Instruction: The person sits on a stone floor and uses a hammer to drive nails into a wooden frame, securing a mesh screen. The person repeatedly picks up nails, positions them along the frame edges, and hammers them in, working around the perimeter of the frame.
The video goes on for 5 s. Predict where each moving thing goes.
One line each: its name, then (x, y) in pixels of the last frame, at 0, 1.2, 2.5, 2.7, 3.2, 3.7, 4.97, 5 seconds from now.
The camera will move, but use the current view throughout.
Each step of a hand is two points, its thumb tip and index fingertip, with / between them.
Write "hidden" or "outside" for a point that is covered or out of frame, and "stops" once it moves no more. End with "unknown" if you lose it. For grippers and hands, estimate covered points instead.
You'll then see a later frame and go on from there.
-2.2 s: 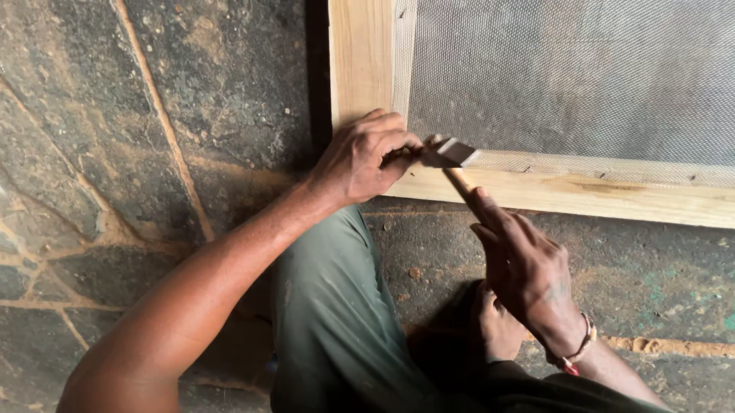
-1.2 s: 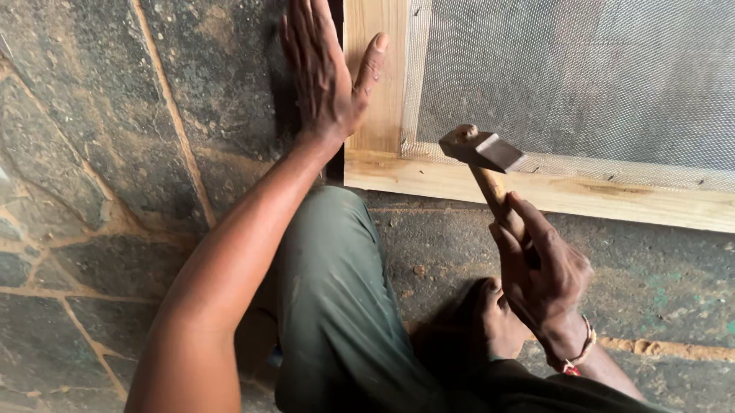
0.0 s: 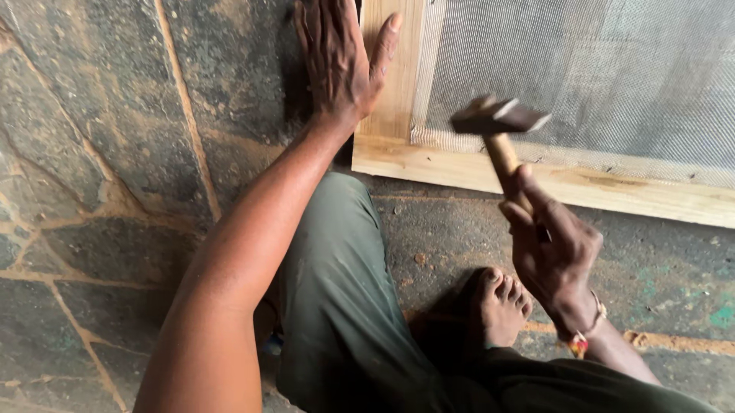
hammer with wooden handle: (512, 184) (485, 191) (565, 292) stops
wooden frame with mesh screen: (563, 83) (563, 83) outside outside outside outside outside outside
left hand: (395, 28)/outside (396, 23)/outside outside outside/(379, 19) outside (344, 95)/(356, 80) (496, 97)/(463, 67) (495, 96)/(462, 68)
right hand: (501, 207)/(509, 180) (497, 215)/(488, 192) (674, 235)/(689, 213) (661, 227)/(709, 204) (727, 143)/outside outside (630, 223)/(718, 214) (628, 223)/(714, 213)

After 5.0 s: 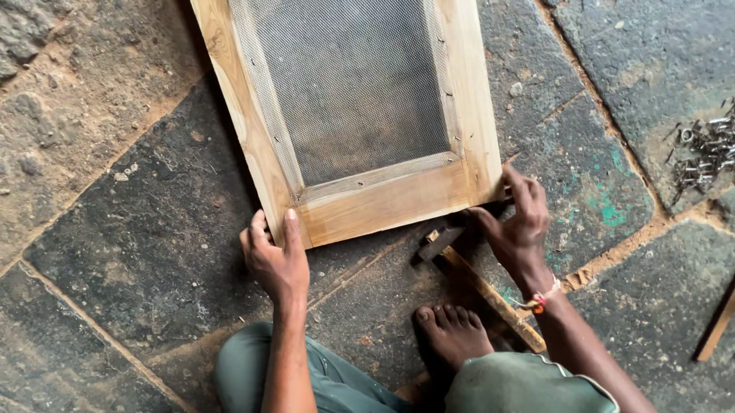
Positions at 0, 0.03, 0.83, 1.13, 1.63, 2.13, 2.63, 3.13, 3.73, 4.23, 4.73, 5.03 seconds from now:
wooden frame with mesh screen: (347, 75) (346, 73) (320, 67) (320, 67) (320, 67) (320, 67) (320, 67) (320, 67) (320, 67) (320, 67) (349, 113) (318, 159)
small metal nail: hidden hidden hidden hidden hidden hidden hidden (678, 167) (576, 190) (442, 242) (394, 198) (360, 206)
left hand: (293, 214)/(261, 212) (293, 214)/(262, 213) (260, 235)/(237, 240) (249, 233)/(241, 238) (256, 225)/(245, 234) (253, 228)/(244, 236) (255, 226)/(245, 234) (258, 224)/(246, 234) (367, 225)/(364, 218) (434, 242)/(434, 238) (390, 199)/(388, 197) (359, 207)/(357, 207)
right hand: (470, 209)/(505, 167) (468, 209)/(503, 168) (633, 186)/(636, 182) (705, 174)/(708, 171) (695, 179)/(693, 178) (696, 179)/(692, 175) (691, 171)/(698, 168) (690, 166)/(695, 164) (590, 194)/(588, 177) (446, 251)/(455, 233) (463, 229)/(488, 196) (413, 228)/(402, 207)

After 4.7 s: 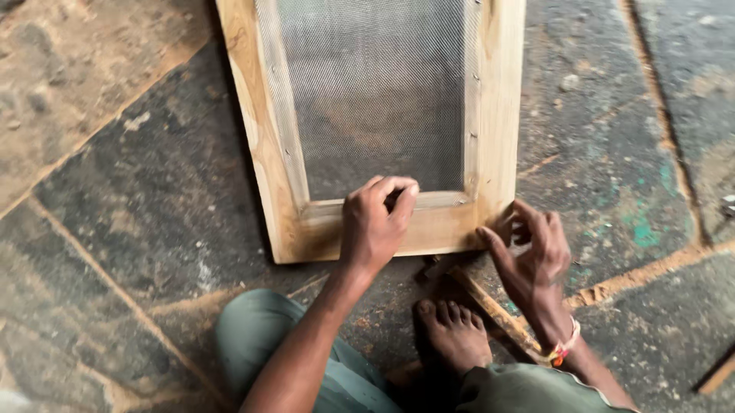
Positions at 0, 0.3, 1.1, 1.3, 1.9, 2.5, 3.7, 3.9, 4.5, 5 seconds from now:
hammer with wooden handle: (487, 302) (487, 302) (487, 302) (487, 302) (487, 302) (487, 302) (487, 302) (487, 302) (488, 308) (478, 251)
wooden frame with mesh screen: (379, 86) (354, 134) stops
small metal nail: (415, 187) (375, 191) (390, 196) (390, 195) (391, 192) hidden (395, 205) (394, 207) stops
left hand: (410, 189)/(409, 186) (376, 191)/(373, 191) (387, 195)/(384, 200) (388, 195)/(386, 198) (389, 199)/(389, 197) (388, 200)/(390, 200) (393, 206)/(389, 202) (394, 207)/(387, 202) (392, 210)/(384, 207) (391, 212)/(386, 208)
right hand: (482, 228)/(515, 198) (430, 221)/(422, 198) (425, 212)/(416, 211) (425, 214)/(416, 213) (426, 220)/(416, 213) (423, 223)/(413, 213) (428, 227)/(416, 217) (423, 228)/(415, 221) (483, 323)/(497, 306) (476, 276)/(480, 241)

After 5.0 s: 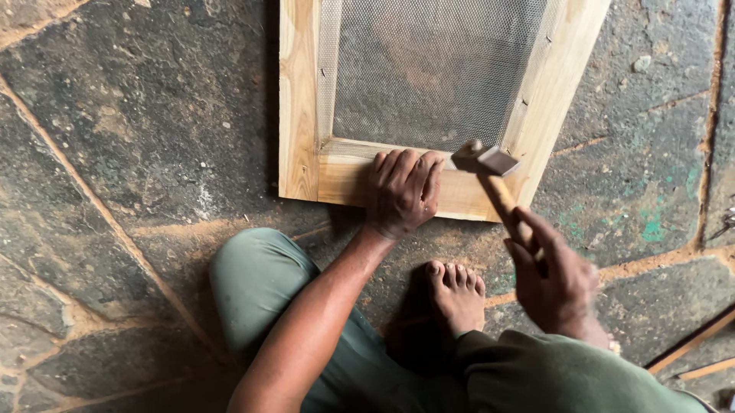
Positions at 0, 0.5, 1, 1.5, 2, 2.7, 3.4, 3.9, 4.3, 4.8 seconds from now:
hammer with wooden handle: (512, 219) (506, 210) (508, 212) (491, 206) (489, 207) (521, 201) (490, 199) (542, 253) (551, 259) (539, 275)
left hand: (439, 163)/(434, 158) (436, 163)/(433, 156) (389, 139)/(375, 114) (382, 131)/(355, 97) (382, 130)/(355, 98) (380, 130)/(354, 99) (380, 131)/(355, 100) (490, 124)/(473, 56) (534, 92)/(501, 12) (300, 57)/(238, 36)
right hand: (510, 243)/(525, 208) (505, 237)/(511, 209) (509, 232)/(521, 213) (507, 234)/(507, 216) (507, 239)/(506, 216) (519, 226)/(517, 201) (515, 228)/(506, 206) (526, 274)/(553, 245) (535, 264)/(568, 247) (725, 237)/(724, 238)

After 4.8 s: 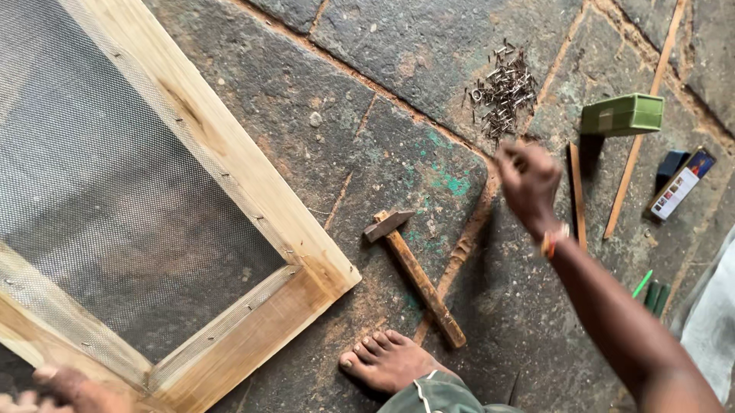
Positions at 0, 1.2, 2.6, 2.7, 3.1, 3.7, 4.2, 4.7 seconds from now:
small metal nail: hidden (169, 358) (172, 349) (175, 348) (178, 345) (174, 347) (178, 350) (186, 350)
left hand: (48, 359)/outside (151, 371)/(157, 355) (167, 353)/(170, 354) (170, 351)/(173, 352) (176, 349)/(176, 346) (176, 359)/(168, 349) (179, 356)/(169, 349) (184, 353)/(178, 354)
right hand: (498, 151)/(500, 151) (275, 307)/(267, 272) (222, 332)/(212, 338) (218, 334)/(207, 339) stops

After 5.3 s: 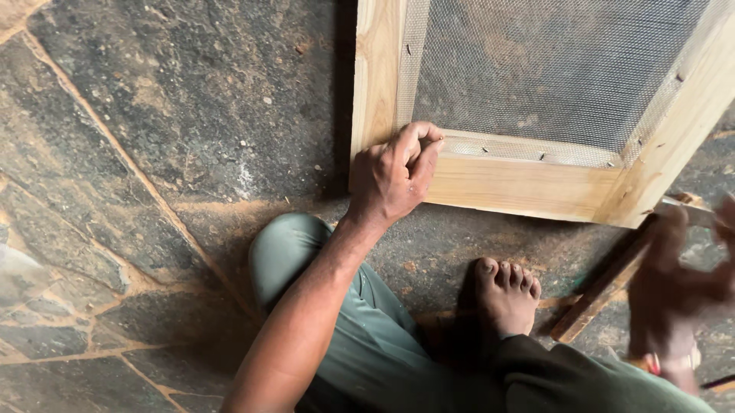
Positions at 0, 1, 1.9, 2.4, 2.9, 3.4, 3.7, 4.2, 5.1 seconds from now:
hammer with wooden handle: (620, 273) (535, 193) (535, 188) (536, 179) (534, 177) (538, 163) (514, 183) (532, 167) (528, 187)
left hand: (438, 142)/(435, 137) (433, 142)/(430, 133) (371, 82)/(319, 42) (384, 67)/(315, 20) stops
right hand: (642, 213)/(682, 214) (529, 207)/(534, 193) (528, 204)/(543, 174) (523, 202)/(528, 181) (522, 196)/(528, 183) (531, 189)/(539, 162) (513, 216)/(507, 185) (537, 197)/(539, 161) (527, 203)/(521, 194)

